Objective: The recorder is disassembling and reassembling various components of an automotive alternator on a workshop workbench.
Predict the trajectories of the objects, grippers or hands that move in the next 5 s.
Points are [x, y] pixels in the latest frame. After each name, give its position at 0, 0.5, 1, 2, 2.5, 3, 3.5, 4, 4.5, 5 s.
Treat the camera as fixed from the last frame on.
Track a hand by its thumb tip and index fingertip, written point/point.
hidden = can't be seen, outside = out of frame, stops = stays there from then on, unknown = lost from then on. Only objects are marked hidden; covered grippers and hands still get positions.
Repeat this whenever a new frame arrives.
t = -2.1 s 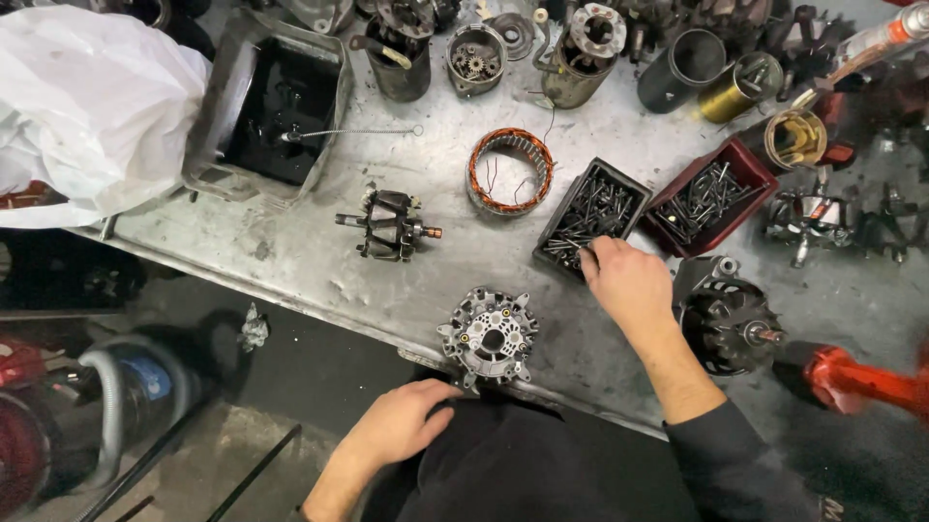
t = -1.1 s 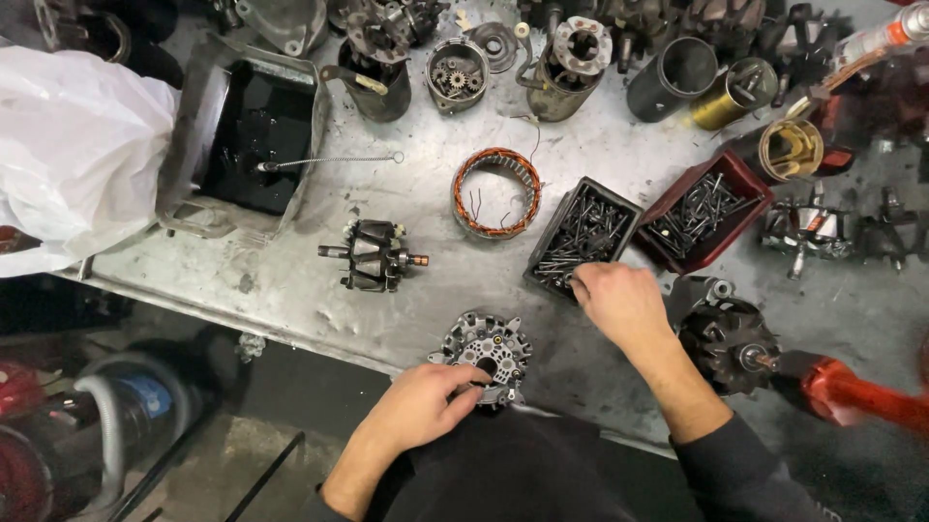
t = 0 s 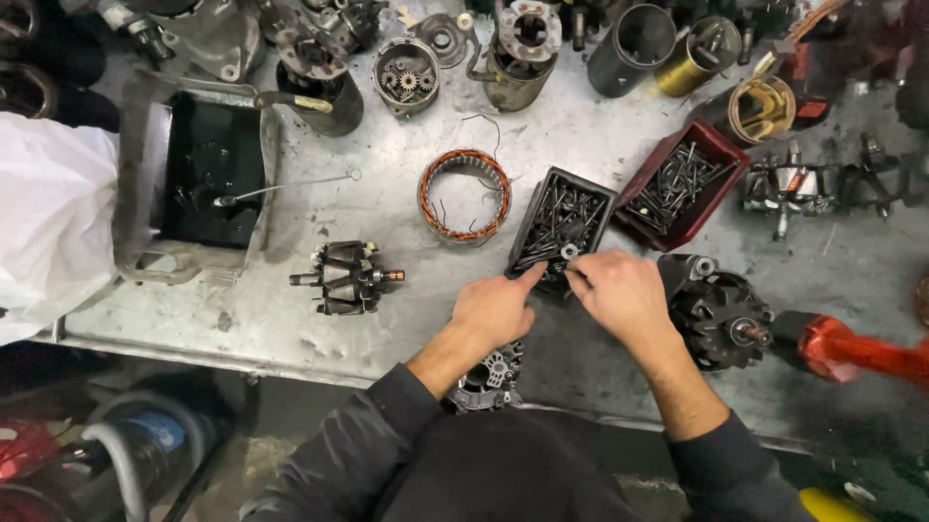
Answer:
long dark bolt: [572, 265] [591, 267] [592, 317] [585, 317] [584, 315] [587, 318] [591, 327] [597, 315] [598, 318] [582, 301]
left hand: [525, 311]/[539, 260] [540, 297]/[543, 297] [540, 300]/[548, 288] [529, 296]/[536, 289] [534, 297]/[542, 277] [555, 306]/[560, 293] [553, 295]/[549, 294] [563, 295]/[558, 297] [570, 293]/[559, 292] [556, 309]/[556, 315]
right hand: [568, 278]/[576, 272] [603, 272]/[610, 264] [587, 323]/[595, 309] [578, 314]/[584, 306] [573, 312]/[582, 303] [581, 317]/[593, 310] [585, 329]/[595, 322] [601, 334]/[611, 324] [602, 338]/[611, 329] [594, 328]/[601, 320]

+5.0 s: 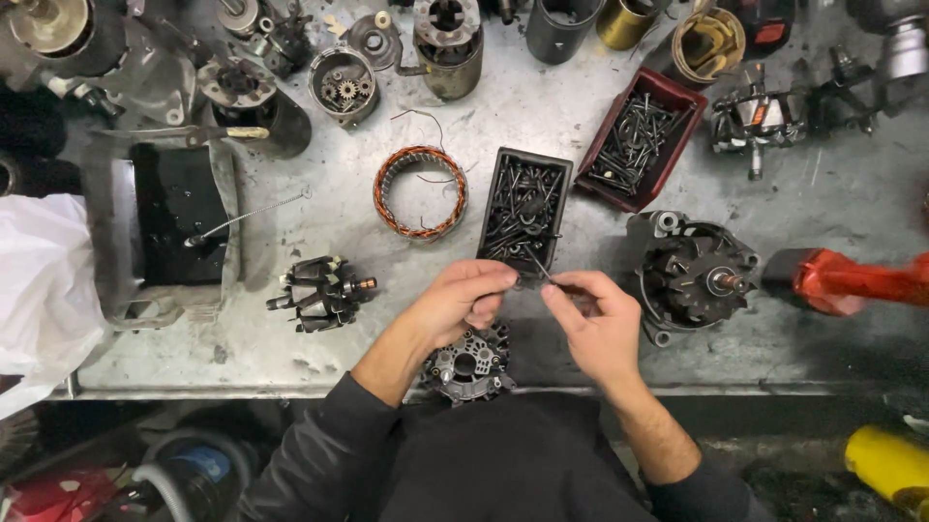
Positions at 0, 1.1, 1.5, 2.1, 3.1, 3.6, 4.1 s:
long dark bolt: [539, 265] [528, 298] [525, 304] [471, 309] stops
left hand: [509, 277]/[510, 284] [507, 302]/[514, 300] [508, 310]/[509, 308] [418, 315]/[427, 311] [317, 372]/[317, 364] [345, 420]/[348, 411] [401, 497]/[407, 488]
right hand: [549, 291]/[556, 281] [541, 297]/[545, 282] [530, 315]/[534, 303] [512, 240]/[511, 230] [540, 248]/[543, 242] [468, 403]/[472, 390] outside

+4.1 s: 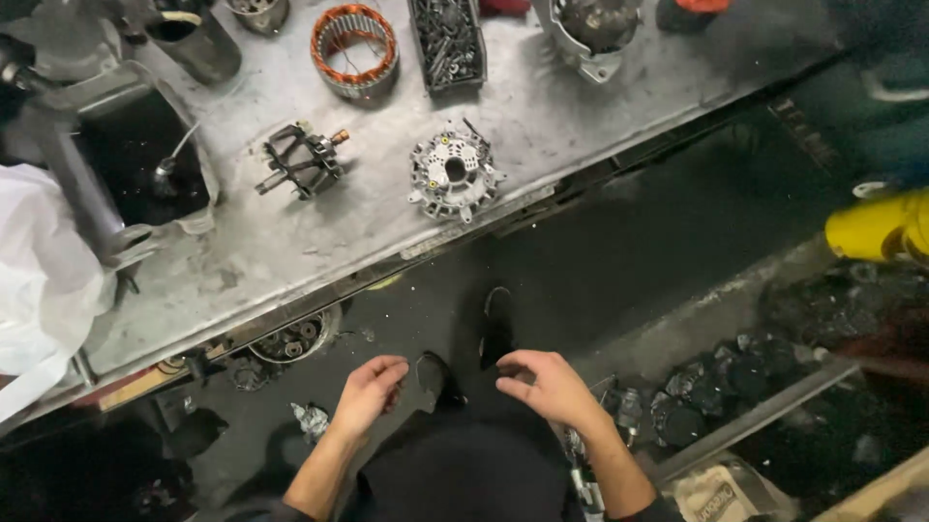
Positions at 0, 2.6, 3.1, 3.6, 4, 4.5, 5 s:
dark cloth rag: hidden hidden hidden [120, 235] outside [47, 252] outside
grey solvent tray: [128, 162] [128, 162] [128, 162] outside outside outside outside
left hand: [400, 369]/[405, 366] [407, 278]/[405, 273] [61, 232]/[85, 234] [25, 223]/[52, 228] [17, 248]/[43, 246] [16, 271]/[43, 265] [27, 285]/[52, 289]

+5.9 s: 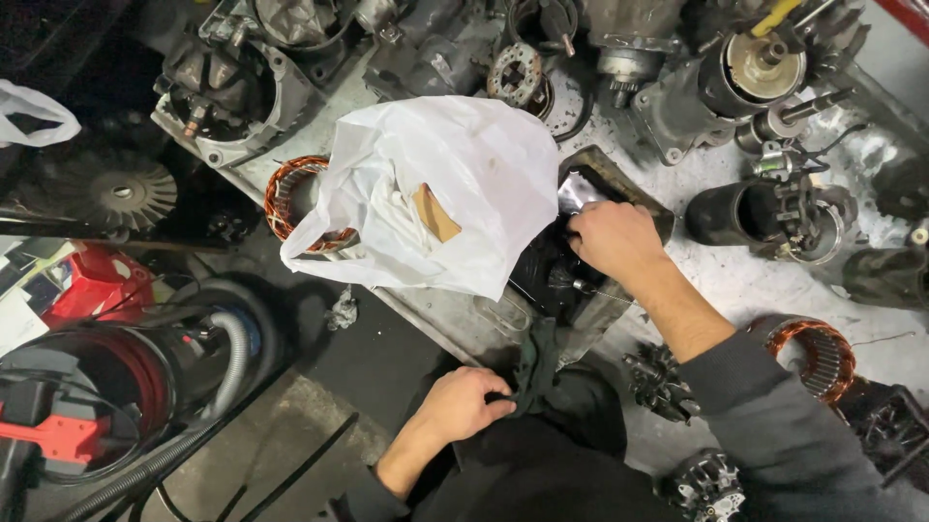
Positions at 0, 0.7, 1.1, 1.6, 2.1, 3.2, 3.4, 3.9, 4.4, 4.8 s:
dark cloth rag: [559, 384] [557, 386] [556, 385] [562, 385] [568, 362] [638, 428] [648, 434] [668, 443] [676, 448] [687, 464]
left hand: [511, 410]/[504, 400] [510, 407]/[504, 398] [508, 407]/[503, 396] [533, 421]/[521, 405] [548, 374]/[571, 361] [604, 422]/[611, 420] [612, 425]/[619, 423] [640, 438]/[655, 444] [635, 441]/[642, 436] [651, 464]/[656, 461]
right hand: [576, 243]/[579, 236] [582, 241]/[584, 239] [577, 247]/[581, 236] [590, 282]/[602, 274] [604, 384]/[607, 371] [642, 450]/[654, 437] [642, 471]/[663, 461] [678, 475]/[705, 473] [700, 498]/[713, 485] [702, 517]/[722, 505]

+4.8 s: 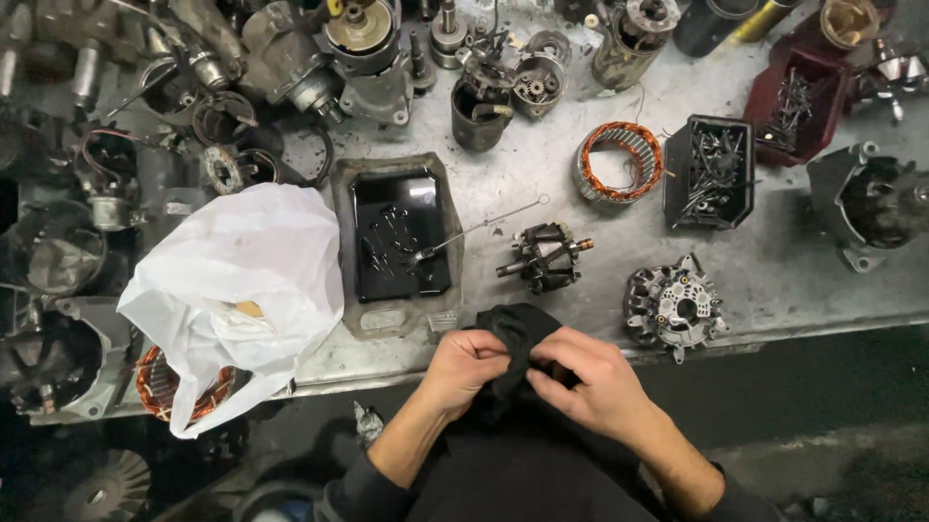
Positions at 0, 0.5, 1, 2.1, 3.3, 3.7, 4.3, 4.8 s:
dark cloth rag: [515, 345] [518, 343] [520, 342] [524, 346] [517, 354] [541, 345] [541, 341] [542, 325]
small metal screw: hidden hidden hidden hidden [534, 368] [583, 345] [723, 352] [788, 322]
left hand: [512, 364]/[514, 358] [518, 366]/[515, 361] [520, 373]/[528, 357] [519, 371]/[519, 360] [532, 373]/[539, 369] [562, 347]/[571, 343] [548, 313]/[552, 281] [731, 371]/[718, 289]
right hand: [532, 378]/[535, 356] [540, 380]/[545, 366] [540, 389]/[544, 370] [540, 390]/[549, 376] [536, 384]/[541, 362] [586, 355]/[592, 343] [721, 363]/[731, 348] [793, 334]/[800, 320]

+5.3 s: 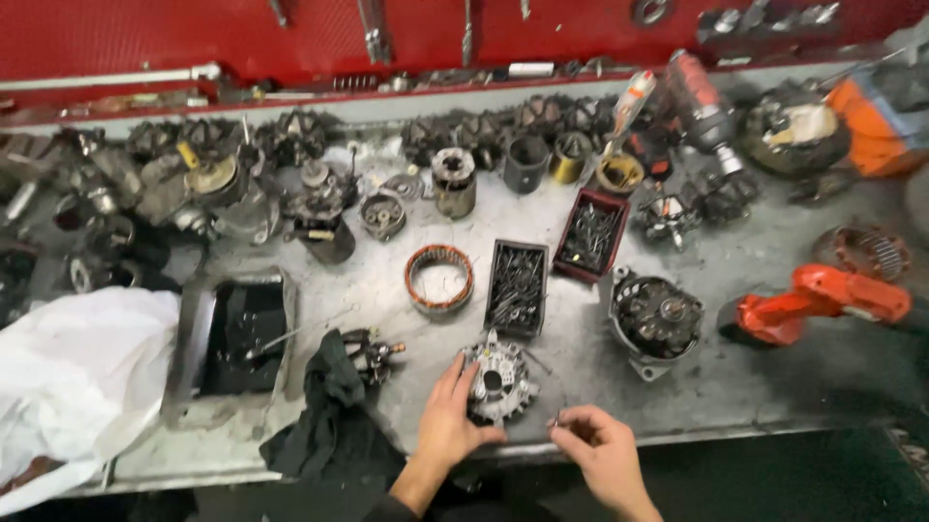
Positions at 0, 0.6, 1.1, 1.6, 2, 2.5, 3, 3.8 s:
silver alternator end housing: [496, 381] [480, 351] [489, 349] stops
small metal screw: [555, 423] [489, 382] hidden hidden hidden hidden hidden hidden
left hand: [502, 439]/[473, 363] [467, 416]/[432, 345] [416, 491]/[412, 461] [390, 504]/[390, 480] [399, 504]/[399, 481] outside/[443, 519] [406, 466]/[406, 451] [374, 440]/[363, 451]
right hand: [559, 433]/[561, 423] [490, 390]/[493, 378] [454, 375]/[450, 365] [458, 373]/[455, 363] [455, 380]/[466, 367] [462, 375]/[473, 365] [465, 379]/[481, 366] [419, 459]/[414, 447]

